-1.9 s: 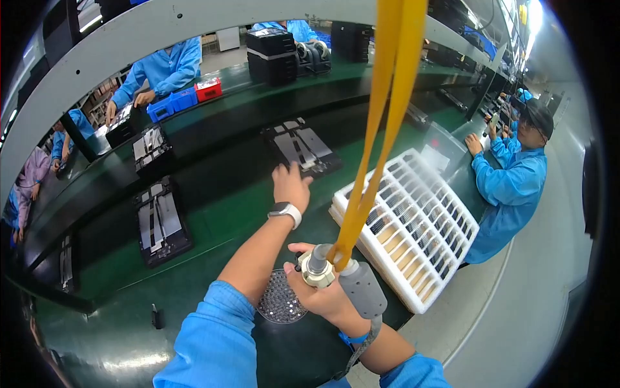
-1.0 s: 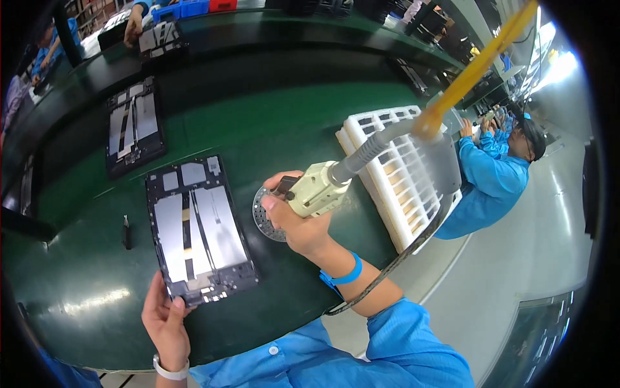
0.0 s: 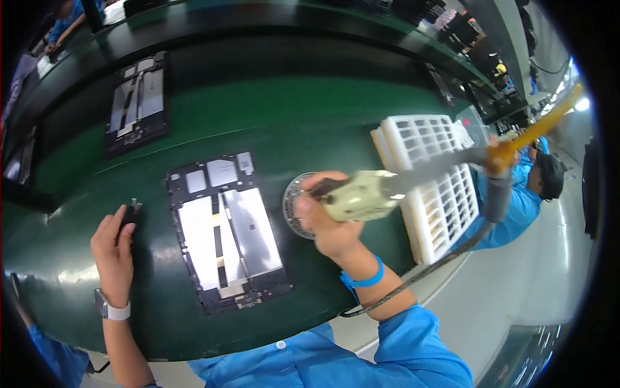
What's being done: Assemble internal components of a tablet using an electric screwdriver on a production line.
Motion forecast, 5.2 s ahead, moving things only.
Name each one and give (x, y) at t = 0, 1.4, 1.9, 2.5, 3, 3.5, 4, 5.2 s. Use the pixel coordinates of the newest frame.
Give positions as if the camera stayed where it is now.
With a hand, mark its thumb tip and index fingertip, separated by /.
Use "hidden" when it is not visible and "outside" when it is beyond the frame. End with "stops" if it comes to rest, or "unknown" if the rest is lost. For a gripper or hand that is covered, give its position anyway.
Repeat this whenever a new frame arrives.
pale green electric screwdriver: (358, 197) (403, 213) (399, 183) (331, 163) (317, 161) (366, 159) (360, 156) (344, 191)
open black tablet chassis: (229, 232) (235, 235) (239, 282) (252, 285) stops
small black wired speaker module: (130, 216) hidden (157, 243) stops
left hand: (130, 226)/(124, 213) (245, 157)/(242, 147) (251, 204)/(250, 200) (262, 205)/(262, 204) stops
right hand: (295, 202)/(306, 184) (338, 205)/(349, 180) (331, 186)/(333, 161) (269, 171)/(276, 155) (263, 166)/(272, 152) (310, 159)/(318, 146) (308, 155)/(313, 146) (269, 199)/(271, 178)

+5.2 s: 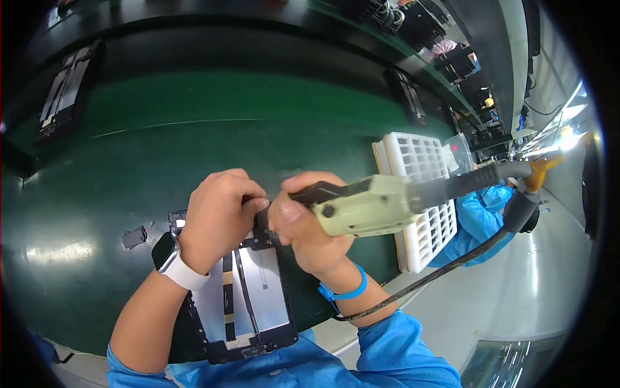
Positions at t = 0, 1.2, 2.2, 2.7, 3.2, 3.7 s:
pale green electric screwdriver: (366, 207) (388, 205) (387, 207) (385, 209) (378, 214) (384, 206)
open black tablet chassis: (238, 286) (238, 286) (238, 288) (240, 287) (230, 294) (225, 302)
left hand: (258, 205)/(259, 203) (269, 233)/(265, 223) (268, 233)/(267, 223) (268, 234)/(267, 224) (264, 235)/(260, 227) (276, 233)/(268, 226)
right hand: (282, 205)/(287, 182) (314, 197)/(316, 169) (315, 199)/(317, 170) (313, 201)/(315, 174) (299, 208)/(304, 181) (325, 198)/(323, 175)

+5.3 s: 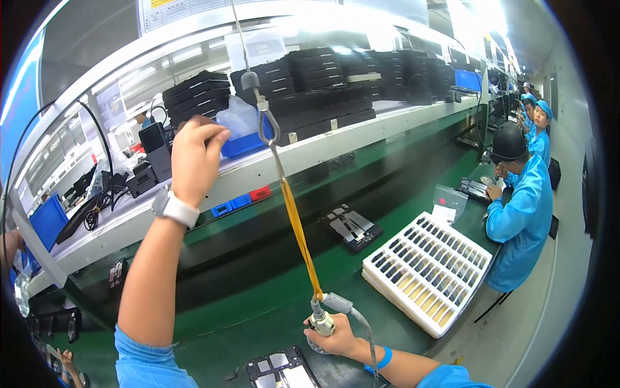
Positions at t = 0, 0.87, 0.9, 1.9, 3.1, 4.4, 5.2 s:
pale green electric screwdriver: (322, 321) (336, 317) (338, 315) (334, 299) (309, 322) (343, 315) (338, 320)
open black tablet chassis: (283, 378) (283, 378) (283, 378) (283, 378) (283, 378) (301, 387) (211, 291)
small black wired speaker module: (231, 376) (231, 376) (231, 376) (221, 377) (238, 358) (224, 372) (224, 372)
left hand: (224, 136)/(224, 134) (226, 213)/(220, 194) (225, 243)/(223, 224) (215, 380)/(213, 378) (232, 348)/(236, 343) outside (285, 300)/(270, 285)
right hand: (305, 334)/(307, 326) (309, 330)/(313, 321) (311, 329)/(315, 318) (309, 312)/(311, 306) (277, 337)/(280, 330) (314, 328)/(318, 319) (308, 330)/(312, 319)

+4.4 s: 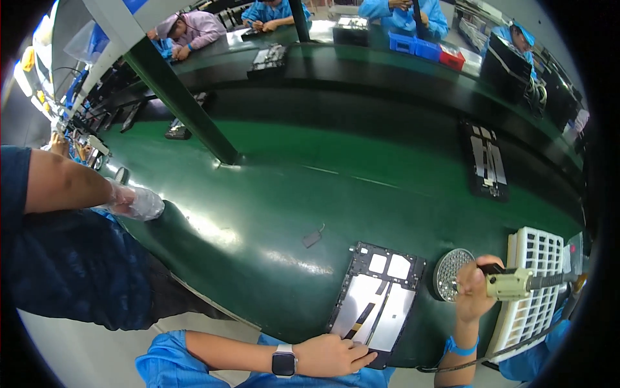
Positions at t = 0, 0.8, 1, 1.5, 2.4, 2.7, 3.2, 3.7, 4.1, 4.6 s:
pale green electric screwdriver: (510, 284) (492, 278) (492, 280) (507, 276) (504, 245) (506, 246) (515, 263) (525, 278) (525, 280) (495, 260)
open black tablet chassis: (376, 303) (341, 118) stops
open black tablet chassis: (484, 158) (484, 158) (484, 158) (434, 159) (405, 271) (405, 271) (396, 277) (396, 283) (394, 286) (374, 308)
small black component: hidden hidden hidden hidden (319, 271) (362, 258) (433, 222) (424, 232) (416, 241) (405, 253)
left hand: (352, 362)/(372, 349) (438, 192)/(434, 163) (460, 192)/(455, 163) (429, 167)/(427, 156) (323, 276)/(332, 258) (367, 262)/(370, 255) (447, 232)/(445, 222) (445, 244)/(441, 228) (438, 234)/(437, 230) (416, 257)/(415, 257)
right hand: (477, 271)/(480, 260) (462, 262)/(474, 253) (466, 262)/(478, 253) (476, 258)/(486, 255) (478, 231)/(484, 229) (481, 233)/(484, 231) (490, 244)/(498, 240) (500, 261)/(506, 253) (503, 263)/(507, 252) (451, 244)/(460, 237)

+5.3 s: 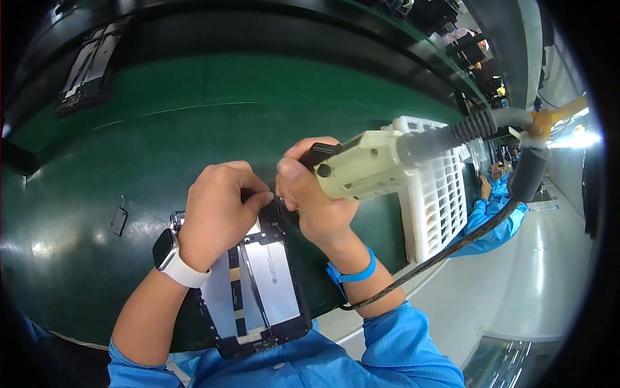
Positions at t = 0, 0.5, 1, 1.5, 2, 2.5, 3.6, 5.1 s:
pale green electric screwdriver: (363, 166) (418, 162) (402, 144) (408, 150) (366, 181) (333, 225) (430, 191) (416, 172)
open black tablet chassis: (248, 279) (246, 276) (246, 276) (248, 280) (252, 283) (264, 272) (223, 113) (147, 65)
left hand: (263, 197)/(263, 195) (262, 196)/(263, 190) (262, 198)/(264, 192) (262, 197)/(264, 193) (264, 198)/(266, 197) (268, 193)/(270, 192) (236, 187)/(245, 158) (256, 186)/(259, 162)
right hand: (285, 162)/(294, 153) (343, 148)/(353, 138) (340, 131)/(346, 130) (338, 138)/(348, 131) (278, 195)/(288, 178) (296, 189)/(302, 179) (375, 166)/(378, 154) (347, 208)/(375, 165)

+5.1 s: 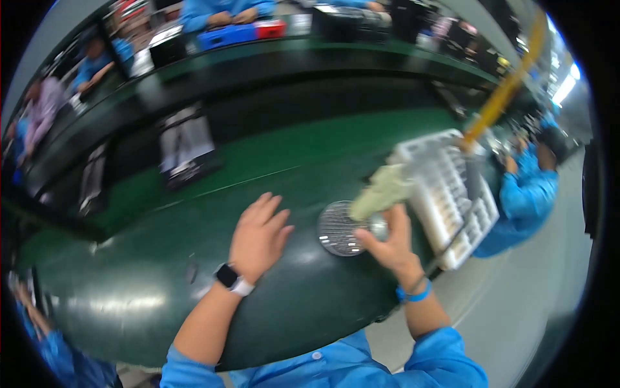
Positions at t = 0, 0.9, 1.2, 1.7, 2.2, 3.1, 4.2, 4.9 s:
left hand: (285, 230)/(283, 212) (302, 266)/(288, 235) (301, 266)/(287, 235) (302, 266)/(290, 236) (305, 283)/(296, 255) (281, 311)/(280, 286) (278, 307)/(277, 287) (278, 305)/(276, 286)
right hand: (354, 232)/(370, 191) (393, 217)/(394, 179) (413, 197)/(396, 171) (403, 200)/(400, 181) (374, 274)/(391, 237) (361, 281)/(381, 244) (360, 279)/(378, 244) unknown

